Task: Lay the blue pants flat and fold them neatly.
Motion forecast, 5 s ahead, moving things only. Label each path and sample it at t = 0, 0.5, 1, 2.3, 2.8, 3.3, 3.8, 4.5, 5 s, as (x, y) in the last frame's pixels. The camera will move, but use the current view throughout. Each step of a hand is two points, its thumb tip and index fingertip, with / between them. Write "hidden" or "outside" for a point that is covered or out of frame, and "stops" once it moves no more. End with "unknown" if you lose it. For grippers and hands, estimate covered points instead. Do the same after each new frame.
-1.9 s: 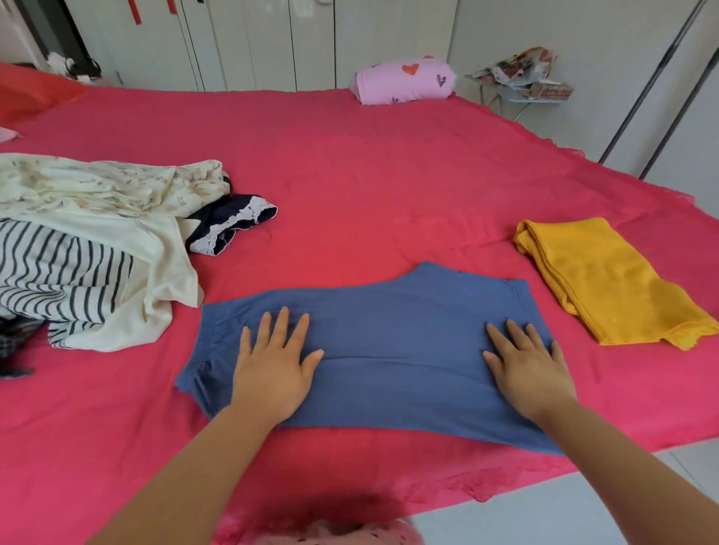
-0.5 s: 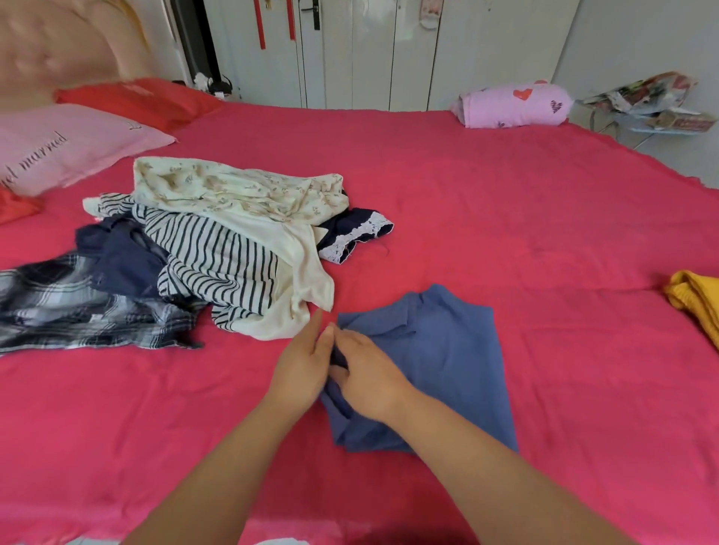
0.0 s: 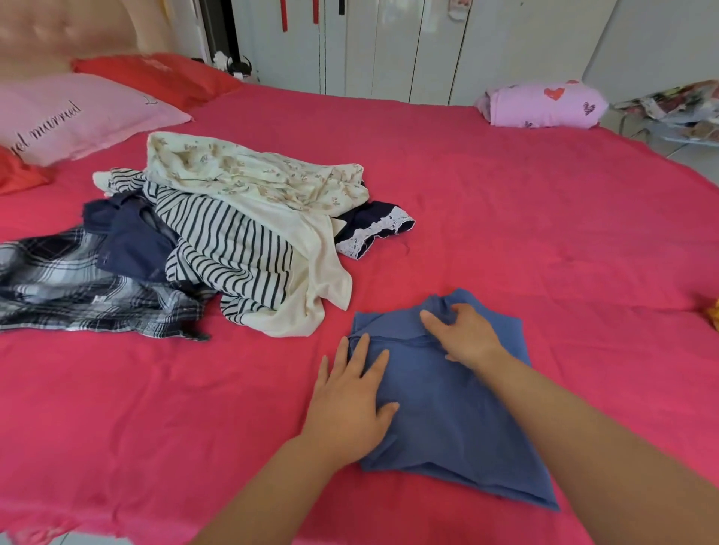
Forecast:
blue pants: (444, 399) (425, 397) (442, 384) (442, 393) (442, 393) (452, 390) outside outside outside
left hand: (392, 393)/(385, 337) (332, 380)/(353, 332) (400, 399)/(393, 346) (407, 371)/(394, 331) (377, 344)/(349, 358) (379, 326)/(368, 341) (574, 324)/(571, 345) outside outside
right hand: (421, 318)/(442, 318) (396, 305)/(396, 281) (467, 461)/(463, 404) (472, 405)/(475, 365) (507, 383)/(531, 395) (532, 363)/(539, 352) outside outside outside

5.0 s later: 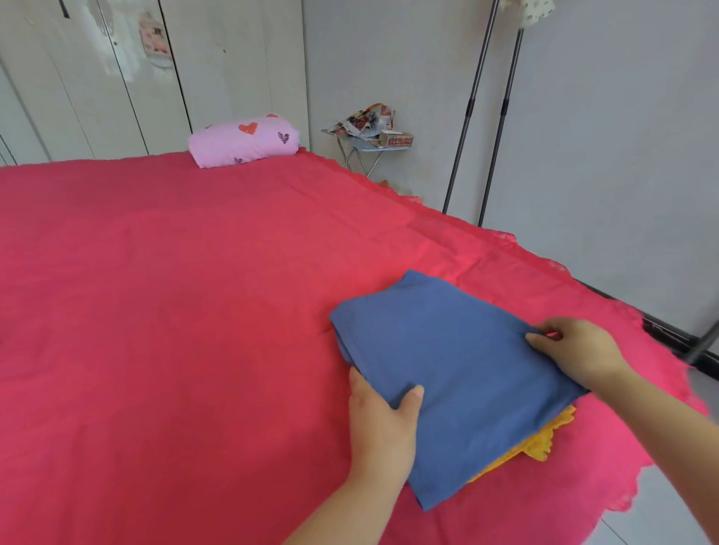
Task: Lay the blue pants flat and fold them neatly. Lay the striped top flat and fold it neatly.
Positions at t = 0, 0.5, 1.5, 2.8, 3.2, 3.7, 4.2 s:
blue pants: (455, 376) (449, 390) (362, 399) stops
left hand: (415, 388)/(373, 358) (417, 353)/(385, 304) (237, 438)/(223, 380) outside unknown
right hand: (528, 335)/(531, 339) (466, 324)/(460, 304) (283, 428)/(292, 391) outside outside unknown

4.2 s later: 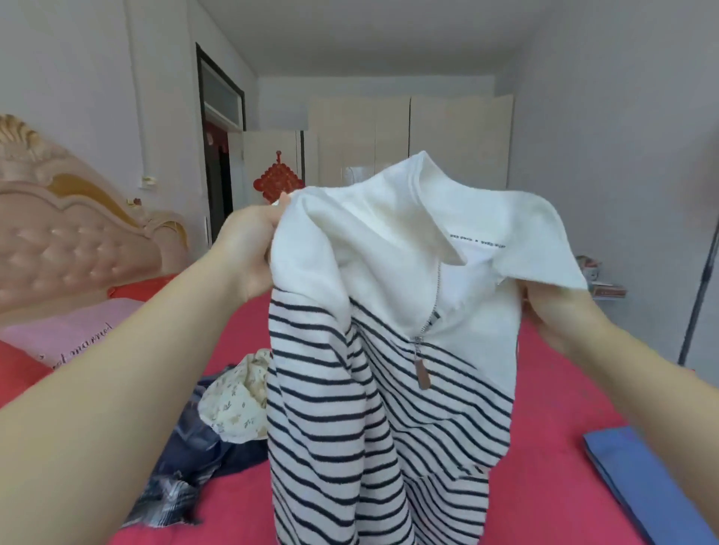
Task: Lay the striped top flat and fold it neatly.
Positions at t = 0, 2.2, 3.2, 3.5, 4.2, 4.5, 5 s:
black-and-white striped zip top: (388, 393) (468, 416) outside outside outside outside outside
left hand: (303, 211)/(318, 204) (373, 242)/(349, 273) (383, 496)/(374, 464) (368, 531)/(347, 495) outside/(363, 521) outside/(393, 531) outside
right hand: (492, 260)/(494, 251) (570, 244)/(579, 247) (478, 500)/(471, 473) outside/(508, 512) (602, 531)/(568, 496) outside/(550, 520) outside

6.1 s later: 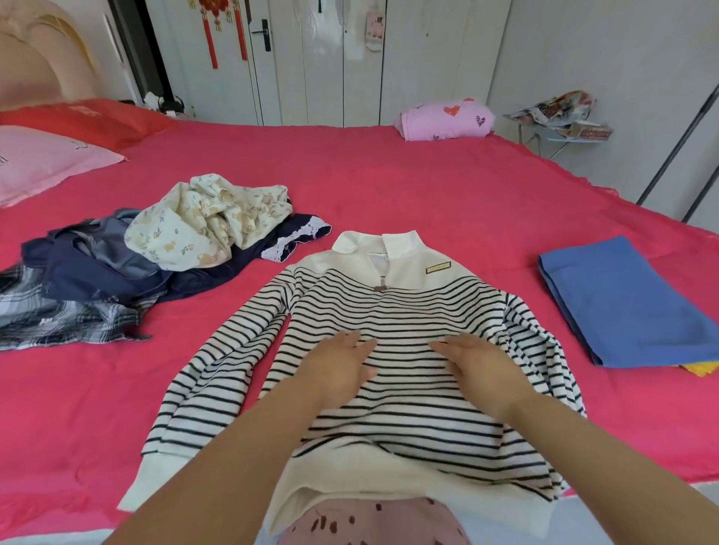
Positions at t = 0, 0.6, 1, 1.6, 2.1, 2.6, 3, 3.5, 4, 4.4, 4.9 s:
black-and-white striped zip top: (402, 371) (395, 346) (392, 332) (395, 317) (389, 310) (394, 323) (387, 320) (396, 328) (394, 323) (392, 327) (377, 336)
left hand: (372, 364)/(375, 332) (380, 303)/(374, 276) (383, 302)/(375, 280) (381, 304)/(378, 315) (377, 306)/(369, 303) (382, 310)/(377, 308) (364, 268)/(355, 249) (360, 264)/(352, 248) (346, 239)/(347, 249) (378, 263)/(373, 246) (341, 274)/(341, 249)
right hand: (446, 356)/(427, 333) (414, 306)/(404, 294) (378, 289)/(370, 282) (389, 240)/(383, 244) (379, 210)/(375, 216) (363, 235)/(364, 233) (372, 225)/(357, 224) (418, 227)/(417, 233) (422, 232)/(427, 236) (392, 259)/(399, 245) (415, 284)/(412, 269)

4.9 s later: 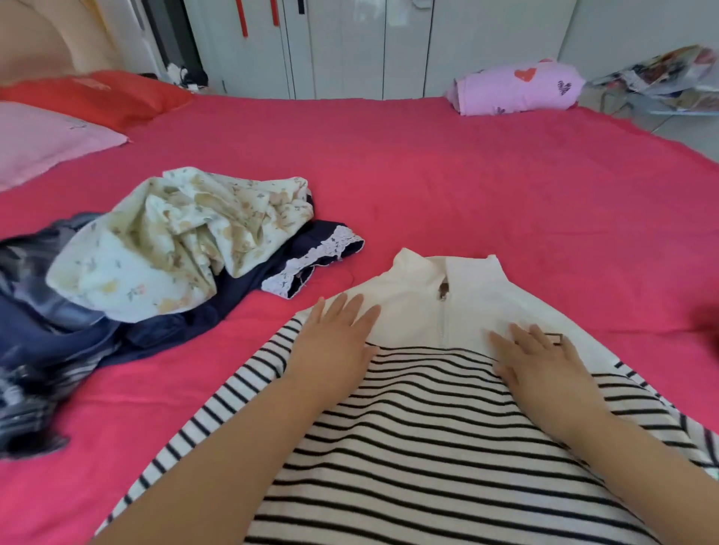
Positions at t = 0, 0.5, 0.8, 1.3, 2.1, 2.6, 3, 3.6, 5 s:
black-and-white striped zip top: (433, 449) (430, 497) outside (413, 526) (349, 507) (394, 469) (371, 463) (365, 487) outside
left hand: (375, 336)/(376, 292) (189, 491)/(173, 462) outside outside outside unknown
right hand: (498, 356)/(489, 325) (456, 538)/(450, 471) outside/(439, 495) (316, 512)/(321, 440) (222, 457)/(208, 451) (239, 389)/(241, 386) (308, 323)/(297, 318) (325, 349)/(313, 343) (254, 256)/(213, 299)

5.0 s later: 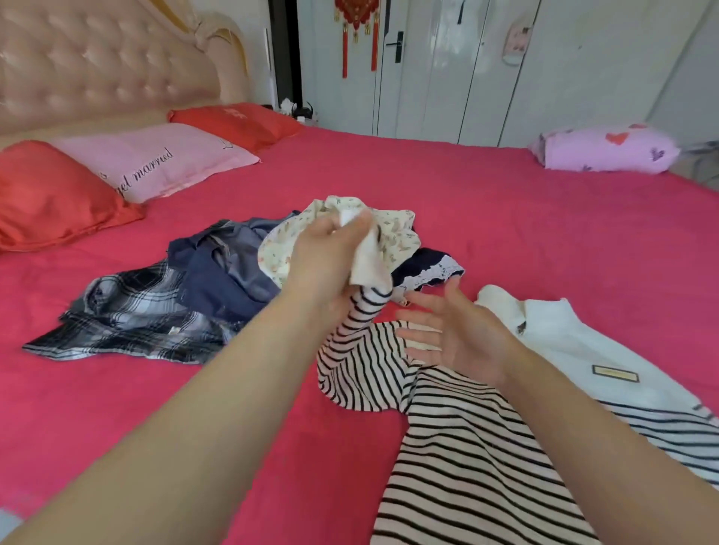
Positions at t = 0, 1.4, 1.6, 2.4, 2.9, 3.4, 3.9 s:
black-and-white striped zip top: (522, 444) (558, 463) (521, 447) (492, 440) (482, 441) (469, 438) (466, 434)
left hand: (368, 217)/(372, 222) (418, 397)/(421, 350) (402, 399)/(413, 353) (387, 400)/(392, 385) (400, 368)/(389, 358) (346, 371)/(366, 360) (396, 390)/(401, 362)
right hand: (449, 271)/(401, 295) (502, 335)/(502, 326) (429, 306)/(446, 323) (440, 315)/(428, 293) (433, 309)/(436, 299) (421, 315)/(423, 309) (412, 311)/(398, 287)

